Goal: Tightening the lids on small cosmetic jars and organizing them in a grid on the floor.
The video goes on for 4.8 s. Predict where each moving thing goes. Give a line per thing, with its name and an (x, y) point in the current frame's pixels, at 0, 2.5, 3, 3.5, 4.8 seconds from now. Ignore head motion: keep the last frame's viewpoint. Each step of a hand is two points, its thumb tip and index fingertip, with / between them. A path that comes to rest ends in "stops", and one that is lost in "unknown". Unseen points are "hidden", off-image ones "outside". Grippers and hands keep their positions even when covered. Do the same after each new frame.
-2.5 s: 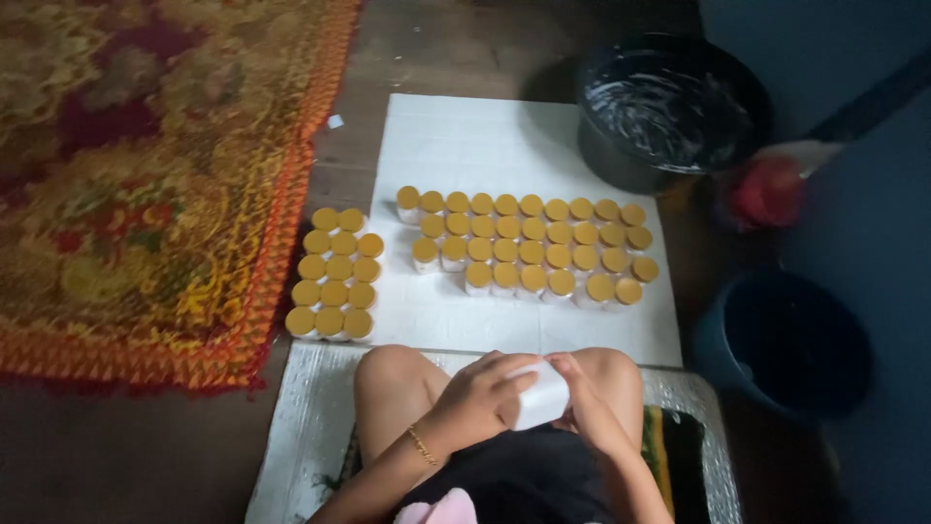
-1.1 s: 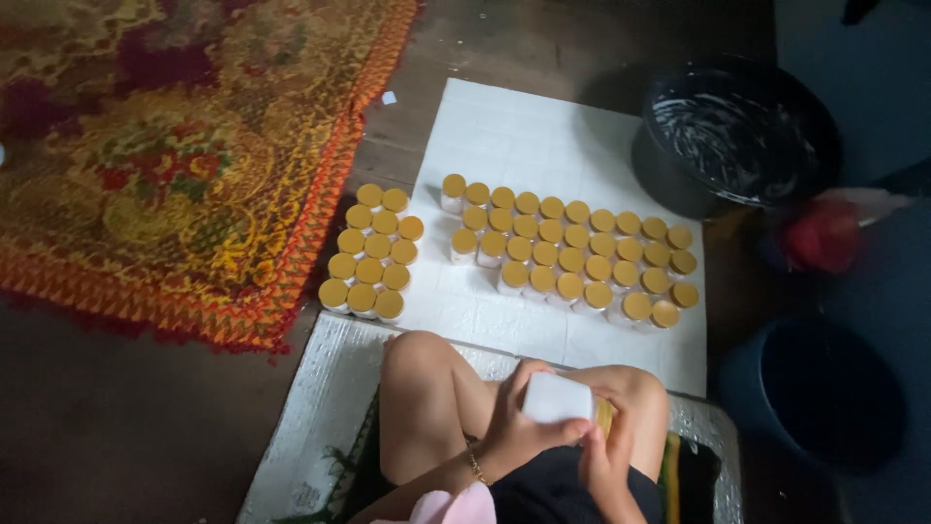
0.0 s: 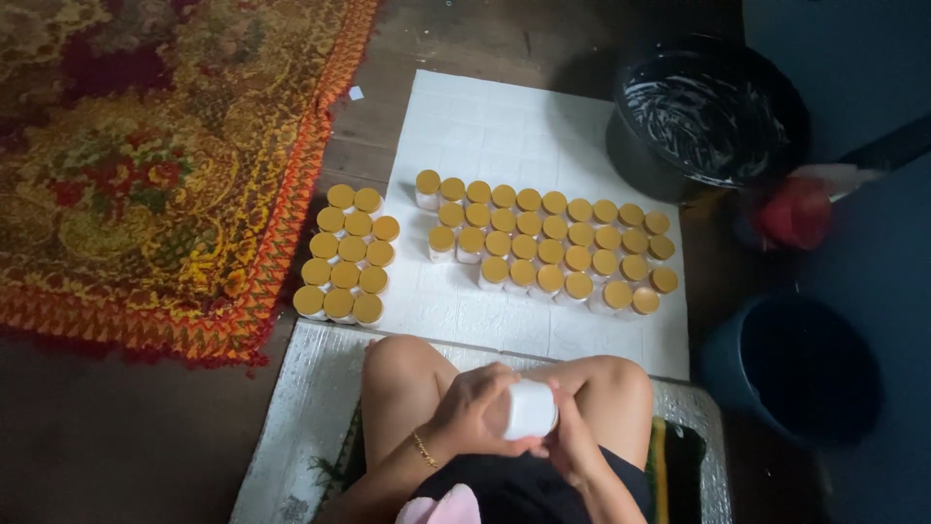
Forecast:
white jar with gold lid: (529, 410) (387, 209) stops
white jar with gold lid: (428, 188) (419, 176) (477, 353) (516, 407) (531, 399)
right hand: (559, 382)/(528, 398) (439, 206)/(431, 168) (482, 383)/(486, 338) (530, 437)/(534, 384) (548, 417)/(559, 361)

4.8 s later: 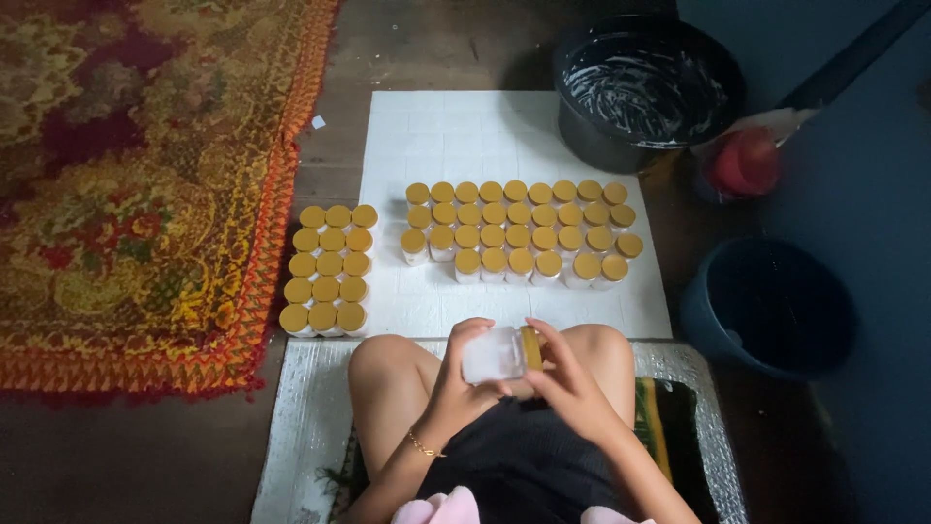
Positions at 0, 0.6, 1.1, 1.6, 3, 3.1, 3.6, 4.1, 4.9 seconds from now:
white jar with gold lid: (500, 355) (515, 362) (508, 346) (511, 370) (518, 337) (529, 343) (510, 327) (501, 357) (502, 358)
left hand: (518, 394)/(487, 328) (545, 399)/(501, 327) (477, 341)/(493, 305) (521, 406)/(516, 371) (525, 355)/(498, 297) (544, 379)/(519, 314) (502, 440)/(487, 300) (517, 375)/(492, 324) (527, 396)/(490, 327)
right hand: (527, 377)/(530, 322) (568, 370)/(534, 335) (529, 372)/(538, 332) (535, 334)/(506, 330) (548, 362)/(551, 311) (574, 348)/(550, 309) (533, 359)/(532, 313) (537, 349)/(520, 326) (536, 356)/(524, 327)

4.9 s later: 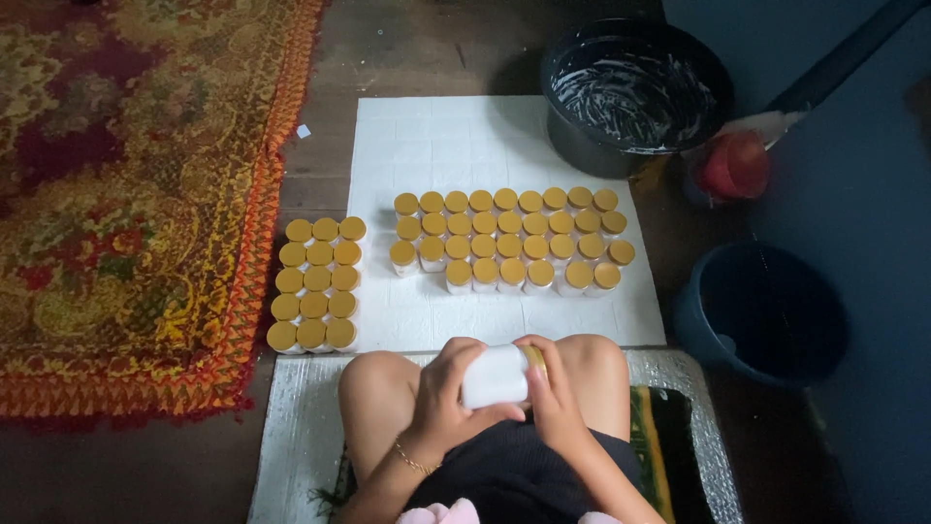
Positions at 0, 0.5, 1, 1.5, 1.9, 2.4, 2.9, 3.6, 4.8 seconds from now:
white jar with gold lid: (499, 377) (494, 369) (498, 381) (492, 372) (505, 375) (514, 375) (522, 367) (511, 396) (383, 329)
left hand: (525, 415)/(485, 347) (443, 355)/(483, 326) (519, 425)/(500, 371) (506, 386)/(479, 341) (513, 412)/(507, 365) (531, 407)/(499, 346) (489, 365)/(500, 318) (527, 421)/(517, 381) (393, 391)/(372, 371)
right hand: (533, 373)/(520, 344) (511, 404)/(515, 359) (530, 348)/(500, 345) (525, 378)/(519, 348) (539, 346)/(513, 340) (558, 370)/(538, 344) (538, 399)/(553, 354) (538, 368)/(511, 365) (377, 339)/(376, 319)

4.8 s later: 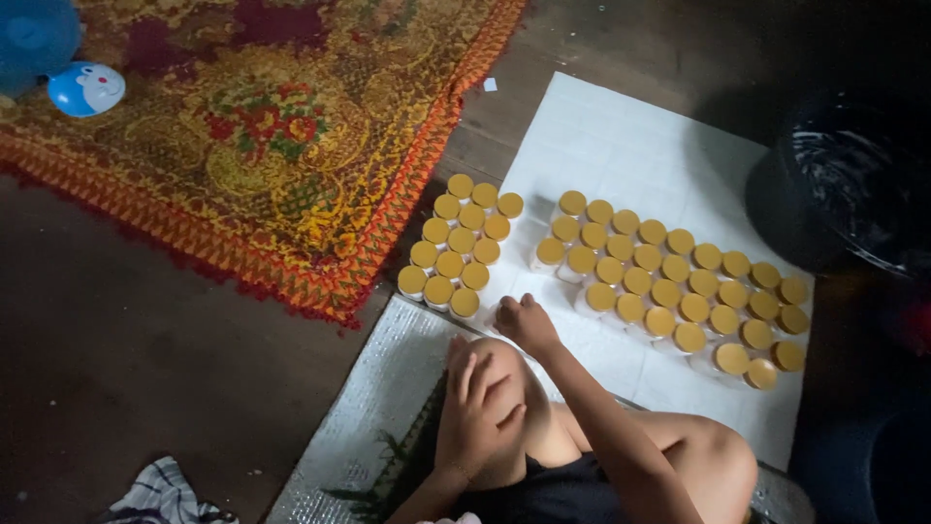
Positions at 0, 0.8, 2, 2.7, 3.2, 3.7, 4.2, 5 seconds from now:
white jar with gold lid: (596, 300) (596, 300) (612, 412) (659, 494) (659, 496) (648, 494) (662, 497) (658, 500)
left hand: (523, 408)/(511, 377) (517, 397)/(509, 373) (580, 426)/(561, 381) (628, 447)/(631, 470) (639, 463)/(633, 451) (636, 476)/(625, 450) (616, 448)/(637, 430) outside/(677, 493)
right hand: (497, 327)/(503, 308) (486, 319)/(497, 286) (614, 437)/(624, 395) outside/(685, 489) outside outside/(688, 486) outside/(694, 479) (681, 508)/(659, 473)

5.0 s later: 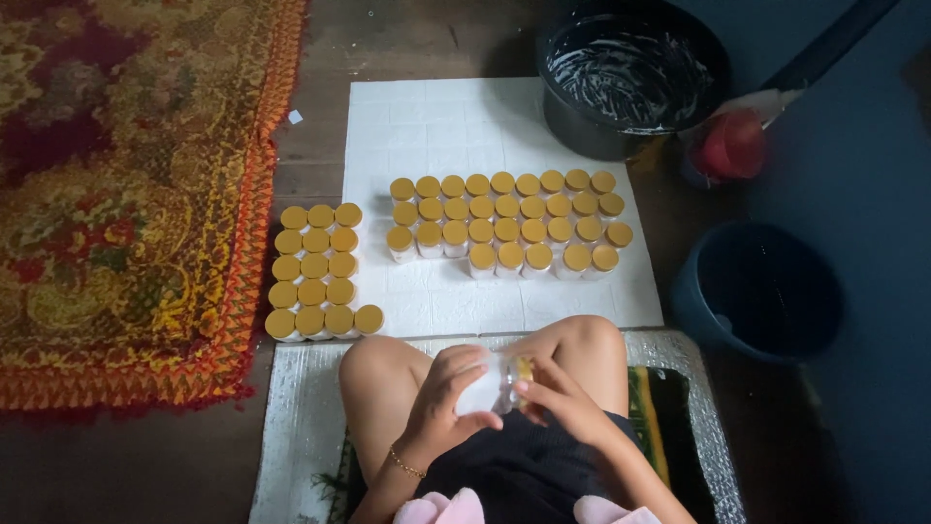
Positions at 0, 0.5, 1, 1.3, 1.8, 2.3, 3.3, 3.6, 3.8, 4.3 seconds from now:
white jar with gold lid: (492, 384) (501, 374) (517, 328) (493, 350) (502, 330) (505, 380) (506, 357) (504, 359) (504, 361) (511, 334)
left hand: (508, 422)/(487, 368) (504, 390)/(479, 342) (508, 375)/(477, 289) (500, 359)/(475, 315) (487, 358)/(454, 287) (526, 406)/(505, 345) (500, 377)/(497, 340) (472, 334)/(483, 310) (488, 362)/(481, 319) (476, 335)/(483, 302)
right hand: (522, 383)/(509, 367) (531, 381)/(529, 348) (557, 343)/(546, 302) (508, 380)/(522, 331) (514, 368)/(534, 312) (528, 347)/(512, 335) (544, 335)/(513, 330) (499, 403)/(515, 363) (515, 390)/(533, 345) (511, 376)/(526, 335)

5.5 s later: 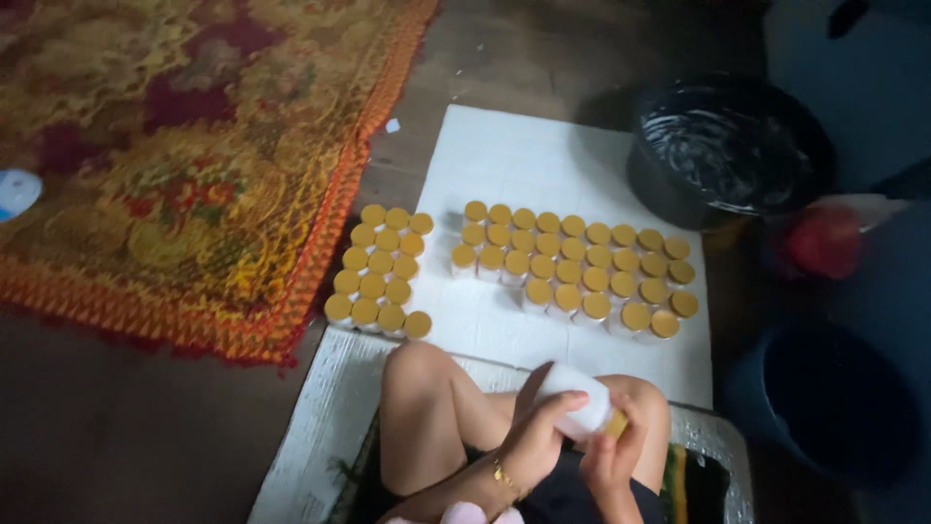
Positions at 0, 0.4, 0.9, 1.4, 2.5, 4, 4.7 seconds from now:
white jar with gold lid: (579, 403) (585, 396) (570, 405) (575, 372) (568, 387) (547, 370) (554, 372)
left hand: (571, 400)/(575, 382) (582, 420)/(580, 353) (568, 403)/(568, 358) (554, 374)/(546, 333) (565, 387)/(558, 340) (529, 355)/(540, 332) (536, 359)/(547, 349)
right hand: (604, 434)/(618, 398) (633, 404)/(607, 387) (571, 448)/(599, 424) (576, 419)/(604, 382) (570, 420)/(598, 388) (543, 408)/(567, 374) (553, 402)/(575, 371)

